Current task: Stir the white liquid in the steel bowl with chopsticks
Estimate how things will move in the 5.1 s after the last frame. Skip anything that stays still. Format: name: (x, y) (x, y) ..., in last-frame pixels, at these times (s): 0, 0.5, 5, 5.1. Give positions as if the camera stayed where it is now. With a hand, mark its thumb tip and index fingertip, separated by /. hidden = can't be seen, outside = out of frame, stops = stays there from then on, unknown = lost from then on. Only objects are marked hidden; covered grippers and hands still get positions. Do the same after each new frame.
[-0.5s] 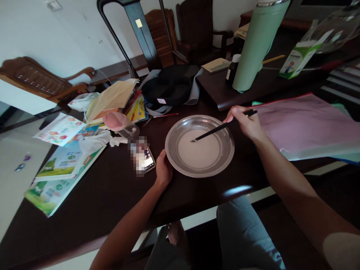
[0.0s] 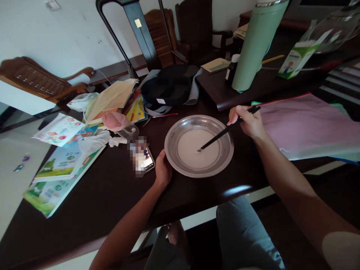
right hand: (236, 107)/(231, 124) (230, 113)/(226, 126) (230, 113)/(226, 125) (235, 108)/(230, 123)

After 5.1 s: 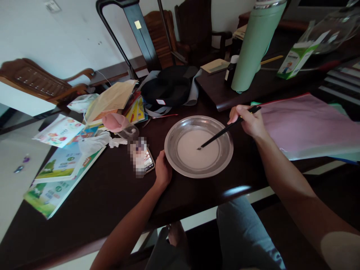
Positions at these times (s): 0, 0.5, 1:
black chopsticks: (229, 127) (226, 132) (221, 134)
right hand: (234, 109)/(230, 124) (231, 112)/(228, 126) (227, 116)/(224, 128)

